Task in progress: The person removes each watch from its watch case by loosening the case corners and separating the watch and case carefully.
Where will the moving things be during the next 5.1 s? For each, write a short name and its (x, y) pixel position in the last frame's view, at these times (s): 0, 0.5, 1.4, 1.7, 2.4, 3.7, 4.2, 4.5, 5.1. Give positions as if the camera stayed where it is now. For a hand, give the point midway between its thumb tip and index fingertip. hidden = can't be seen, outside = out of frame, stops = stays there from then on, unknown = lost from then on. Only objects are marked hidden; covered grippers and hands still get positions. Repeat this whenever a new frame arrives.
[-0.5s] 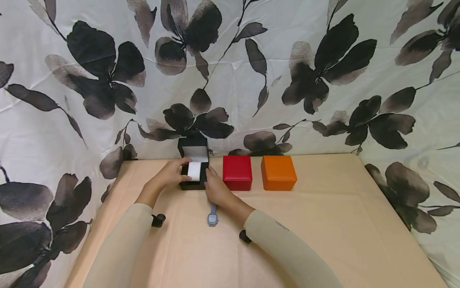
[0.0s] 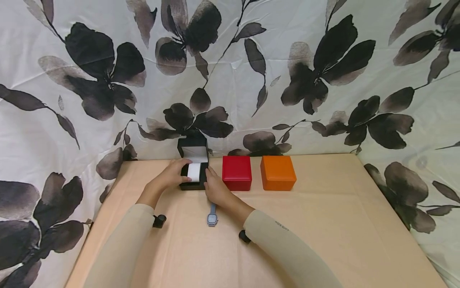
left hand: (197, 171) (197, 173) (196, 173) (196, 172) (196, 171) (229, 178) (230, 179) (234, 181) (234, 184)
right hand: (210, 176) (210, 177) (209, 177) (209, 176) (210, 175) (247, 171) stops

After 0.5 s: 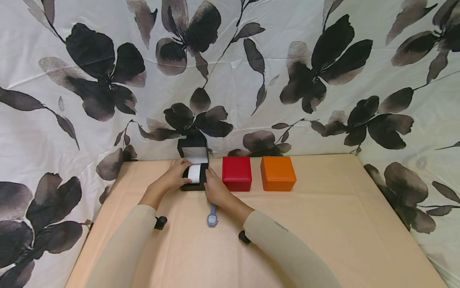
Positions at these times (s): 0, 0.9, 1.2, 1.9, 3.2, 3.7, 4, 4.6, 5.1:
left hand: (197, 172) (197, 173) (196, 172) (196, 170) (229, 176) (231, 178) (234, 180) (234, 183) (232, 185)
right hand: (210, 176) (210, 176) (210, 175) (211, 174) (247, 170) (247, 167) (246, 168) (247, 170) (247, 174)

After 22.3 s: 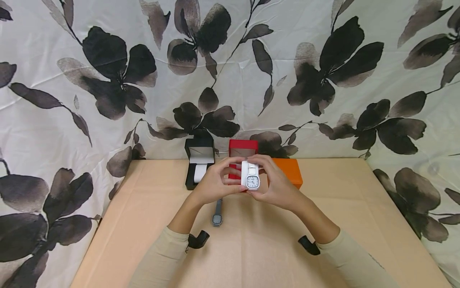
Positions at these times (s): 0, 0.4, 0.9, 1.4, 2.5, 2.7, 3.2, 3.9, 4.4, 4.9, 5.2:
white watch cushion: (248, 174) (248, 174) (248, 172) (247, 173) (244, 173) (243, 173) (241, 177) (240, 177) (238, 175) (236, 174) (234, 175)
left hand: (251, 175) (251, 174) (250, 172) (249, 172) (247, 174) (246, 174) (244, 177) (242, 177) (240, 175) (236, 173) (235, 174)

